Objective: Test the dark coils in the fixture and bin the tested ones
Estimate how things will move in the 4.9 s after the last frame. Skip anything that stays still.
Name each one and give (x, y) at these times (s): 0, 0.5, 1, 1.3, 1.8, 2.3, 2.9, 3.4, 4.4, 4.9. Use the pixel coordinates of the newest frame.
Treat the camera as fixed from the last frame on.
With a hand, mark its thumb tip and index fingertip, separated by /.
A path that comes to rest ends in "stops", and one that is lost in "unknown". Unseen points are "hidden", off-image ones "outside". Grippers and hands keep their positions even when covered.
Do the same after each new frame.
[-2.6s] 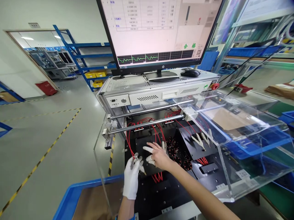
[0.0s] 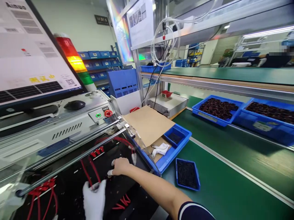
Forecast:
dark wound coil: hidden hidden (106, 185) (109, 176) (110, 177) (111, 176) (112, 175) (113, 174) (111, 176) (111, 177)
white test clip on red leads: (96, 186) outside stops
white test clip on red leads: (134, 158) (134, 158) (134, 158) (134, 158) (134, 158) (134, 158) (118, 160) (117, 162) (110, 165) (118, 160)
right hand: (113, 172)/(115, 161) (162, 195)/(162, 192) (198, 181)/(194, 175) (186, 171)/(185, 166) (187, 172)/(186, 169) (183, 168)/(184, 166) (113, 162)/(113, 161) (111, 165)/(112, 165) (112, 167)/(111, 167) (109, 172)/(108, 174)

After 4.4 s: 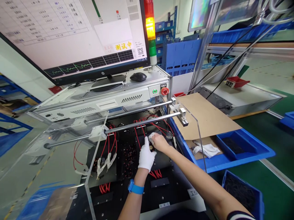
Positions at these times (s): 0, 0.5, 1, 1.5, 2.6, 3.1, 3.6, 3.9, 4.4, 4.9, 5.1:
dark wound coil: (151, 147) (151, 148) (150, 149) (151, 151) (151, 148) (151, 148) (150, 148) (151, 151) (151, 153) hidden hidden
white test clip on red leads: (133, 171) (133, 171) (133, 171) (133, 171) (133, 171) (133, 171) (133, 171) (133, 171) (133, 171) (137, 169) (137, 162)
white test clip on red leads: (152, 138) (160, 138) (168, 137) hidden (162, 152) (158, 151) (153, 150) (150, 149) (150, 149) hidden hidden
white test clip on red leads: (175, 142) (175, 142) (175, 142) (175, 142) (167, 145) (165, 151) (164, 150) (163, 150) (168, 144) (166, 146) (166, 146)
left hand: (154, 152)/(146, 137) (154, 152)/(143, 138) (153, 152)/(143, 139) (156, 155)/(144, 142) (151, 158)/(154, 157) (154, 157)/(158, 156) (155, 156)/(157, 155) (153, 156)/(155, 154) (148, 164)/(153, 160) (140, 170)/(139, 166) (136, 156)/(132, 153)
right hand: (154, 141)/(152, 140) (151, 143)/(149, 144) (151, 148)/(151, 149) (152, 150)/(147, 147) (163, 150)/(164, 141) (159, 138)/(161, 140) unknown

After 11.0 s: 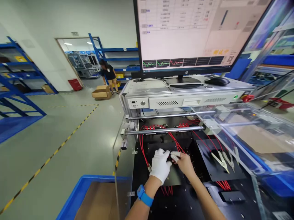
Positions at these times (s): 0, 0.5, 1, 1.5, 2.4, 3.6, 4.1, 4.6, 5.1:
white test clip on red leads: (175, 156) (173, 150) (174, 150) (172, 151) hidden (186, 163) (186, 163) (183, 161) (176, 161)
white test clip on red leads: (189, 162) (189, 162) (189, 162) (189, 162) (189, 162) (189, 162) (189, 162) (187, 151) (181, 155)
right hand: (170, 155)/(169, 155) (171, 149)/(172, 147) (170, 149)/(171, 147) (167, 149)/(170, 152) (173, 152)/(169, 154) (165, 154)/(163, 157) (164, 154)/(163, 150) (183, 158)/(182, 146) (175, 160)/(180, 149)

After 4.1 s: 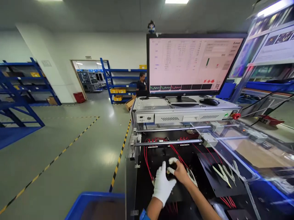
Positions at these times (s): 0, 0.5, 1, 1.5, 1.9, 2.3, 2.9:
white test clip on red leads: (190, 177) (188, 177) (181, 175) (185, 175) (184, 173) (182, 173) (178, 170)
white test clip on red leads: (194, 179) (190, 166) (185, 169) (189, 172) (190, 176) (186, 176) (187, 171)
left hand: (172, 181)/(164, 163) (167, 179)/(172, 178) (172, 182)/(174, 180) (182, 180)/(185, 178) (169, 184)/(176, 178) (177, 183)/(178, 179) (176, 181)/(178, 178)
right hand: (169, 168)/(168, 164) (187, 174)/(185, 160) (180, 175)/(183, 164) (183, 176)/(185, 169) (178, 164)/(179, 165) (178, 163)/(179, 162) (181, 159)/(182, 163)

